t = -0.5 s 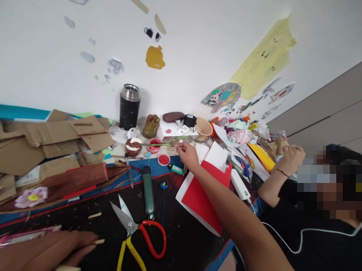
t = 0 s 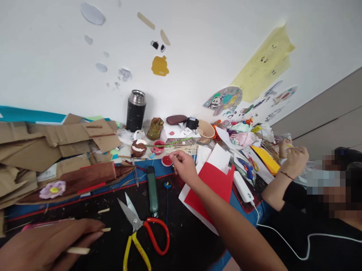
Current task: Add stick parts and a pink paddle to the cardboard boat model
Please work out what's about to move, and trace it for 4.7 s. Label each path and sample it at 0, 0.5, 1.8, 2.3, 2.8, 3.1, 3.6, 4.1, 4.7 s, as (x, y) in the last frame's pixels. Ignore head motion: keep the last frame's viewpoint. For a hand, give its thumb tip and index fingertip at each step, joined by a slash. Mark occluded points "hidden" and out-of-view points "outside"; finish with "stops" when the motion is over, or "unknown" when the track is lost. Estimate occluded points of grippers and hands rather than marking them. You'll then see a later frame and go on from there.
long wooden stick: hidden (35, 215) (61, 225) (60, 228) (59, 228) (62, 227) (56, 225) (60, 226) (70, 222)
short wooden stick piece: hidden (85, 201) (99, 211) (96, 215) (95, 216) (97, 216) (98, 211) (98, 215) (103, 209)
right hand: (170, 155)/(169, 158) (100, 208)/(105, 211) (96, 208)/(106, 210) (96, 212)/(104, 216) (96, 214)/(103, 217) (95, 218)/(101, 218) (104, 205)/(107, 206) (102, 210)/(105, 212) (112, 209)/(110, 208)

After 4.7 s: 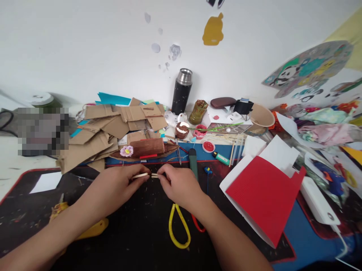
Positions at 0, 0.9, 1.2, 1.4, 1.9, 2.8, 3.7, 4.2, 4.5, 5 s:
long wooden stick: (135, 177) (132, 177) (130, 176) (127, 175) (127, 176) (127, 183) (129, 180) (122, 181) (122, 181) (119, 180)
short wooden stick piece: (154, 175) (153, 175) (153, 173) (151, 174) (151, 176) (151, 177) (153, 178) (147, 176) (146, 178) (146, 174)
short wooden stick piece: (154, 177) (154, 177) (152, 176) (151, 177) (151, 179) (148, 186) (149, 186) (148, 191) (149, 192) (151, 176)
left hand: (148, 175)/(148, 178) (148, 174)/(148, 177) (150, 177)/(151, 178) (151, 176)/(148, 180) (154, 175)/(148, 180) (158, 178)/(149, 181) (159, 177)/(151, 181) (151, 169)/(145, 174) (154, 173)/(145, 176) (153, 167)/(144, 172)
right hand: (160, 177)/(158, 176) (158, 179)/(157, 176) (152, 177)/(156, 178) (150, 179)/(155, 180) (147, 183)/(153, 183) (146, 186)/(153, 187) (147, 188)/(151, 189) (152, 190)/(150, 189) (153, 189)/(152, 188) (151, 179)/(154, 181)

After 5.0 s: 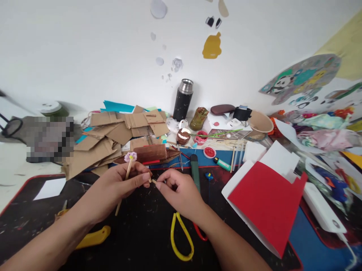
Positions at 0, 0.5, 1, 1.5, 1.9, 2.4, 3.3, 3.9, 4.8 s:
long wooden stick: (124, 186) (128, 188) (128, 189) (131, 191) (132, 191) (132, 190) (132, 190) (133, 189) (136, 183)
short wooden stick piece: (150, 180) (155, 181) (155, 182) (155, 185) (156, 184) (157, 184) (157, 186) (156, 189) (154, 191)
short wooden stick piece: (154, 181) (156, 182) (156, 184) (155, 188) (155, 187) (155, 187) (155, 190) (155, 192) (154, 194)
left hand: (157, 173)/(148, 178) (159, 178)/(152, 183) (160, 181)/(151, 183) (162, 183)/(153, 184) (162, 182)/(154, 183) (162, 182)/(154, 184) (163, 185)/(155, 184) (162, 186)/(154, 188) (162, 189)/(154, 192)
right hand: (154, 185)/(157, 187) (152, 182)/(159, 185) (151, 183)/(160, 185) (152, 185)/(161, 187) (153, 185)/(161, 189) (153, 187)/(161, 190) (151, 189)/(162, 191) (148, 191)/(161, 192) (151, 197)/(158, 195)

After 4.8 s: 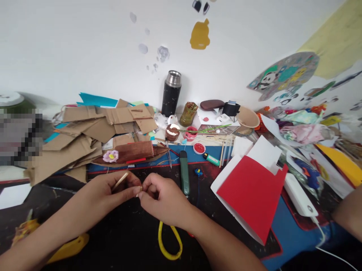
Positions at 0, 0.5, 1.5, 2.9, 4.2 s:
long wooden stick: (117, 184) (106, 181) (111, 183) (117, 191) (113, 200)
short wooden stick piece: (139, 192) (134, 184) (137, 190) (139, 187) (137, 191)
left hand: (147, 189)/(139, 193) (139, 176)/(131, 182) (142, 182)/(137, 188) (134, 191)/(137, 188) (132, 191)/(135, 192)
right hand: (136, 198)/(144, 196) (140, 197)/(140, 195) (131, 192)/(139, 196) (130, 194)/(141, 195) (129, 199)/(141, 198)

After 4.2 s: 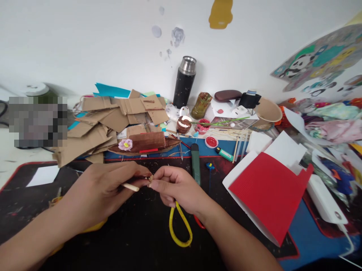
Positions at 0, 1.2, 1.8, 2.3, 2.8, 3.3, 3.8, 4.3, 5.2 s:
long wooden stick: (128, 186) (131, 179) (130, 178) (130, 173) (128, 181) (124, 173) (125, 175) (122, 176) (131, 182)
left hand: (145, 179)/(148, 181) (146, 179)/(141, 183) (146, 178)/(145, 185) (141, 172)/(136, 177) (146, 178)/(153, 179) (142, 173)/(139, 180) (148, 174)/(140, 187) (147, 174)/(144, 184) (149, 182)/(154, 175)
right hand: (143, 186)/(153, 186) (142, 185)/(154, 184) (141, 187)/(153, 187) (139, 188)/(152, 188) (142, 185)/(153, 187) (146, 181)/(148, 185) (146, 182)/(149, 189) (151, 177)/(152, 184) (150, 178)/(156, 182)

